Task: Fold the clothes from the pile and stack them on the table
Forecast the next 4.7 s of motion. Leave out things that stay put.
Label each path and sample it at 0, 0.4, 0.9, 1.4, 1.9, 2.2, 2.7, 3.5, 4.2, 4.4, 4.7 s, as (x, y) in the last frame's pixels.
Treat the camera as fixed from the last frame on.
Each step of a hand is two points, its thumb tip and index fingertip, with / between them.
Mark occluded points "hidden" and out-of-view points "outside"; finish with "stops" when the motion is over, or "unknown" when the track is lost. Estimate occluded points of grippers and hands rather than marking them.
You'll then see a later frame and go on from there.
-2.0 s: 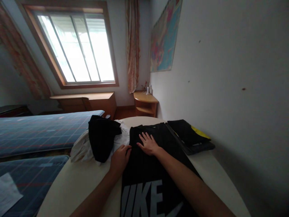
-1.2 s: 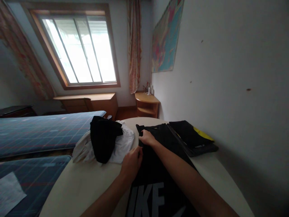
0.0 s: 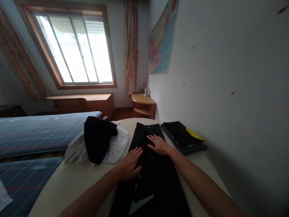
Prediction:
left hand: (141, 167)/(144, 152) (139, 169)/(139, 160) (135, 183)/(135, 174) (129, 184)/(135, 186) (122, 197)/(132, 172) (132, 191)/(142, 185) (145, 213)/(155, 211) outside outside outside outside
right hand: (148, 145)/(147, 136) (148, 143)/(148, 134) (146, 142)/(145, 143) (142, 143)/(144, 145) (142, 138)/(144, 141) (143, 134)/(146, 136) (146, 135)/(146, 132) (149, 157)/(148, 148) (158, 157)/(153, 151) (167, 152)/(167, 150) (169, 153)/(171, 156)

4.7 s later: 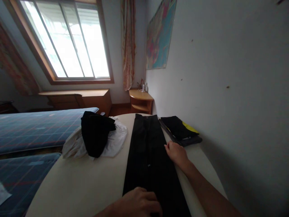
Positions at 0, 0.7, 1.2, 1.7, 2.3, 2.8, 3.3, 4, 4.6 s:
left hand: outside outside outside/(154, 216) (143, 190)/(151, 193) (149, 204)/(160, 192) (154, 203)/(159, 200) (157, 215)/(168, 209) (142, 177)/(143, 157) (142, 180)/(143, 157)
right hand: (166, 146)/(168, 149) (167, 145)/(168, 146) (152, 155)/(150, 145) (145, 130)/(147, 131) (145, 129)/(146, 129) (148, 132)/(147, 129) (141, 147)/(142, 137) (135, 145)/(131, 140) (132, 131)/(130, 126)

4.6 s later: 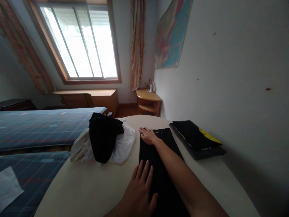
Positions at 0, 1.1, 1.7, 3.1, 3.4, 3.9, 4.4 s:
black Nike T-shirt: (163, 172) (161, 173) (160, 173) (159, 169) stops
left hand: (154, 197)/(155, 168) (154, 188)/(160, 168) (154, 181)/(159, 167) outside outside outside/(145, 213) (129, 212)/(147, 205)
right hand: (141, 135)/(139, 129) (147, 138)/(146, 133) (153, 158)/(150, 148) outside outside outside/(168, 215) outside

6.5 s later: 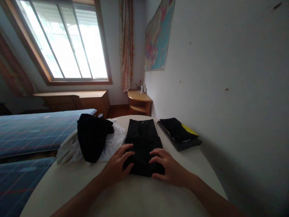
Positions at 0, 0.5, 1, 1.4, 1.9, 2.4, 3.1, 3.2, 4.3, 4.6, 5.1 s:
black Nike T-shirt: (144, 151) (145, 154) (147, 178) (148, 179) (148, 179) (149, 179) (149, 170) (148, 166) (148, 170) (148, 167) (147, 166)
left hand: (130, 161)/(134, 152) (129, 182)/(132, 178) outside (135, 187)/(139, 175) (134, 190)/(139, 172) (136, 186)/(149, 176) (139, 135)/(142, 130) (139, 132)/(141, 127) (128, 139)/(127, 133) (128, 138)/(128, 133) (140, 157)/(139, 147)
right hand: (154, 174)/(151, 162) (158, 183)/(154, 184) outside (162, 185)/(161, 173) (160, 189)/(160, 177) (156, 184)/(152, 178) (151, 133)/(150, 134) (150, 130)/(150, 130) (161, 138)/(162, 132) (160, 138)/(159, 132) (147, 147)/(148, 139)

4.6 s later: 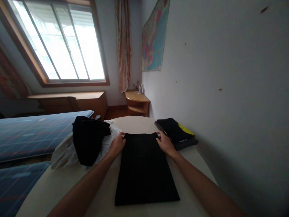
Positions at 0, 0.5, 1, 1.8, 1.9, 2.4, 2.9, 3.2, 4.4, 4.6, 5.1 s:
black Nike T-shirt: (145, 168) (145, 168) (145, 170) (145, 185) (145, 185) (145, 186) (145, 182) (147, 185) (143, 182) (143, 175) (142, 169)
left hand: (125, 139)/(125, 134) (138, 159)/(137, 148) (135, 178)/(138, 162) (135, 169)/(137, 154) (136, 169)/(136, 154) (137, 160)/(139, 149) (134, 153)/(133, 143) (131, 155)/(129, 148) (125, 151)/(127, 144) (127, 143)/(128, 136) (125, 145)/(126, 142)
right hand: (157, 139)/(157, 133) (144, 149)/(145, 140) (138, 160)/(137, 149) (139, 167)/(139, 151) (141, 166)/(140, 151) (146, 160)/(144, 149) (143, 157)/(142, 146) (144, 170)/(140, 154) (154, 149)/(153, 141) (154, 141)/(152, 134) (158, 143)/(157, 139)

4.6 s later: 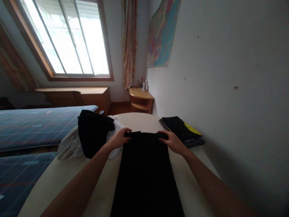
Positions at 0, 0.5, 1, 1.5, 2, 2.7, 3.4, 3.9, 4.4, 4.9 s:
black Nike T-shirt: (146, 172) (147, 166) (148, 180) (147, 182) (146, 181) (147, 182) (147, 176) (149, 178) (147, 178) (146, 180)
left hand: (131, 139)/(132, 132) (130, 141)/(131, 138) (123, 177)/(130, 171) (127, 185)/(131, 184) (127, 184)/(131, 178) (121, 164)/(127, 158) (119, 158)/(126, 154) (145, 173)/(147, 154) (131, 154)/(131, 148) (122, 160)/(126, 157)
right hand: (159, 138)/(157, 132) (164, 141)/(163, 137) (176, 177)/(161, 164) (171, 190)/(150, 168) (151, 179)/(142, 170) (155, 180)/(146, 177) (149, 191)/(140, 182) (163, 157)/(156, 154) (168, 159)/(163, 152) (163, 158)/(160, 154)

